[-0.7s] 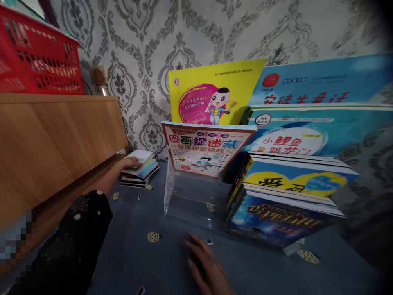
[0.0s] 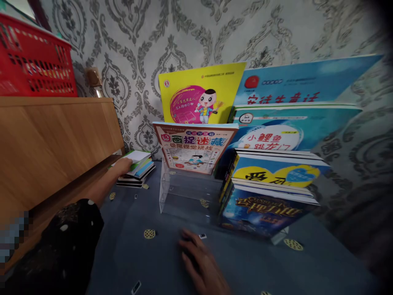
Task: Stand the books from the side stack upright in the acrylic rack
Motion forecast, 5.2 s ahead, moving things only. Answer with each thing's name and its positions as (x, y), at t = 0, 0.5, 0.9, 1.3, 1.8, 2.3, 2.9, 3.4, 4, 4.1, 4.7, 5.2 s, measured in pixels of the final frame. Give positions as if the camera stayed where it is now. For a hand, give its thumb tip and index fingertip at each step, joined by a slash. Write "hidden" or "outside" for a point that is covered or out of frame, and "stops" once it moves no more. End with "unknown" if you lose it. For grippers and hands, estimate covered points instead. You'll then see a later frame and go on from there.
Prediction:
white instruction booklet: (135, 158) (125, 208) (124, 211) (125, 223) (142, 257) (190, 283) (197, 284) (189, 283) stops
left hand: (134, 169)/(133, 164) (93, 225)/(107, 218) (110, 206)/(113, 196) (119, 214)/(124, 204) (133, 246)/(139, 226) (175, 261)/(177, 237) (177, 256)/(179, 240) (218, 272)/(223, 255) (230, 286)/(243, 279) (232, 291)/(245, 287) outside (181, 276)/(186, 263)
right hand: (185, 257)/(177, 244) (185, 254)/(177, 244) (184, 251)/(176, 246) (187, 252)/(177, 248) (205, 274)/(193, 268) outside/(212, 282) outside/(218, 290) outside (246, 263)/(230, 249) (241, 261)/(225, 242) (228, 278)/(217, 260) outside/(214, 268)

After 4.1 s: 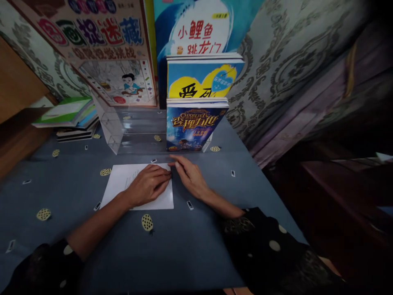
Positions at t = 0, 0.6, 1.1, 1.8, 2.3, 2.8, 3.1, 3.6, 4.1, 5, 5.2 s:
white instruction booklet: (134, 186) (134, 186) (134, 186) (134, 186) (134, 186) (134, 186) (140, 188) (144, 195) stops
left hand: (168, 181)/(178, 177) (167, 223)/(175, 213) (134, 186)/(140, 179) (95, 208)/(108, 199) (124, 227)/(135, 215) (163, 211)/(168, 200) (139, 178)/(134, 167) (129, 190)/(126, 188) (134, 180)/(132, 166) (161, 172)/(168, 162) (162, 171)/(169, 163)
right hand: (176, 163)/(167, 157) (169, 176)/(163, 170) (164, 189)/(161, 175) (163, 188)/(161, 174) (163, 190)/(162, 174) (167, 185)/(162, 175) (166, 188)/(162, 178) (166, 187)/(162, 182) (162, 195)/(159, 183) (162, 198)/(160, 184) (168, 179)/(162, 170)

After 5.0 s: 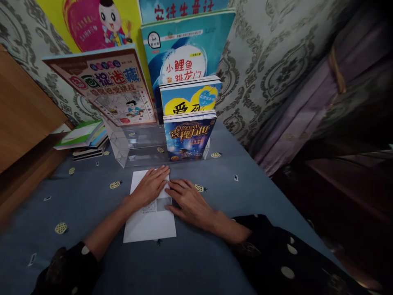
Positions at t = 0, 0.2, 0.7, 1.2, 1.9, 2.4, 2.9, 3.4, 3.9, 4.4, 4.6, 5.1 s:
white instruction booklet: (151, 205) (151, 205) (151, 205) (151, 205) (151, 205) (151, 205) (149, 201) (148, 245) (134, 283) (154, 213) stops
left hand: (165, 181)/(171, 171) (166, 180)/(172, 172) (167, 191)/(174, 187) (166, 253)/(178, 246) (134, 177)/(144, 170) (134, 178)/(144, 171) (137, 180)/(146, 172) (138, 209)/(150, 199) (124, 223)/(139, 220) (114, 199)/(119, 190) (129, 201)/(132, 187) (148, 195)/(151, 182)
right hand: (167, 207)/(164, 193) (172, 188)/(165, 180) (168, 174)/(162, 170) (168, 180)/(163, 171) (140, 196)/(137, 188) (119, 261)/(120, 225) (160, 218)/(157, 193) outside/(157, 251) (164, 294)/(145, 288) (173, 200)/(168, 190) (172, 206)/(165, 197) (170, 208)/(163, 201)

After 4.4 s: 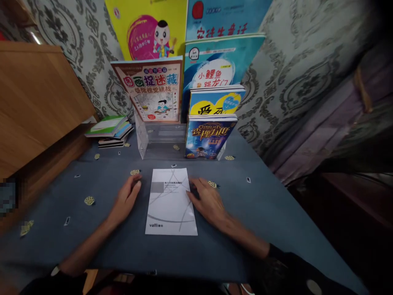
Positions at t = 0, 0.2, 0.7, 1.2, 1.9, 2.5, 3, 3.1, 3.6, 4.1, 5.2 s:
white instruction booklet: (171, 200) (171, 200) (171, 203) (170, 202) (170, 202) (170, 202) (170, 202) (170, 202) (170, 202) (171, 202) (173, 190)
left hand: (140, 181)/(142, 176) (151, 186)/(152, 175) (166, 184)/(168, 173) (170, 183)/(174, 173) (185, 203)/(191, 187) (182, 222)/(193, 209) (160, 168)/(167, 167) (161, 169)/(167, 169) (164, 179)/(170, 174) (160, 178)/(165, 173) (159, 193)/(169, 187)
right hand: (189, 191)/(185, 181) (188, 195)/(181, 187) (186, 197)/(180, 191) (175, 189)/(174, 175) (188, 175)/(183, 167) (185, 182)/(182, 173) (162, 188)/(155, 181) (153, 198)/(148, 187) (160, 245)/(143, 239) (188, 228)/(177, 219) (194, 197)/(190, 185)

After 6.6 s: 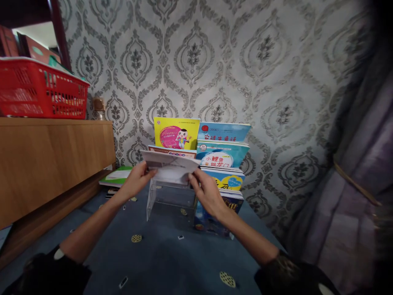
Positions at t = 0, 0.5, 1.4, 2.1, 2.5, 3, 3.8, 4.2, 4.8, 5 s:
green book: (118, 176) (118, 176) (118, 176) (118, 176) (118, 176) (118, 176) (123, 174) (124, 175) (119, 183) (112, 198)
left hand: (158, 171)/(157, 168) (162, 163)/(162, 159) (160, 167)/(159, 167) (158, 167)/(157, 167) (158, 168)/(157, 167) (152, 177)/(151, 173) (120, 184)/(122, 186) (119, 183)/(121, 184) (113, 194)/(121, 188) (101, 219)/(112, 208)
right hand: (189, 175)/(190, 183) (189, 164)/(187, 168) (193, 166)/(189, 153) (190, 175)/(187, 161) (191, 177)/(187, 162) (188, 185)/(187, 170) (185, 261)/(179, 244) (185, 259)/(178, 244) (184, 257)/(176, 249) (184, 257)/(175, 252)

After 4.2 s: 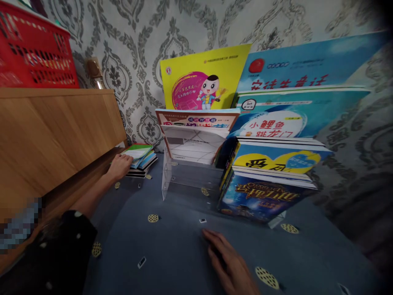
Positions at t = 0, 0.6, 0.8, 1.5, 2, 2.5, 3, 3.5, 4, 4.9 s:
green book: (135, 153) (130, 163) (124, 179) (151, 290) outside outside (171, 292) (169, 293) outside outside
left hand: (130, 163)/(132, 164) (124, 175)/(132, 168) (115, 200)/(125, 188) outside (156, 232)/(159, 218) (180, 236)/(187, 226) (192, 237)/(202, 231) (189, 236)/(196, 229) (177, 225)/(178, 221) (159, 221)/(161, 221)
right hand: (209, 250)/(201, 232) (209, 250)/(198, 238) (209, 250)/(197, 241) (203, 259)/(192, 247) (201, 283)/(193, 257) (201, 285)/(192, 257) (199, 265)/(193, 239) (200, 261)/(196, 236) stops

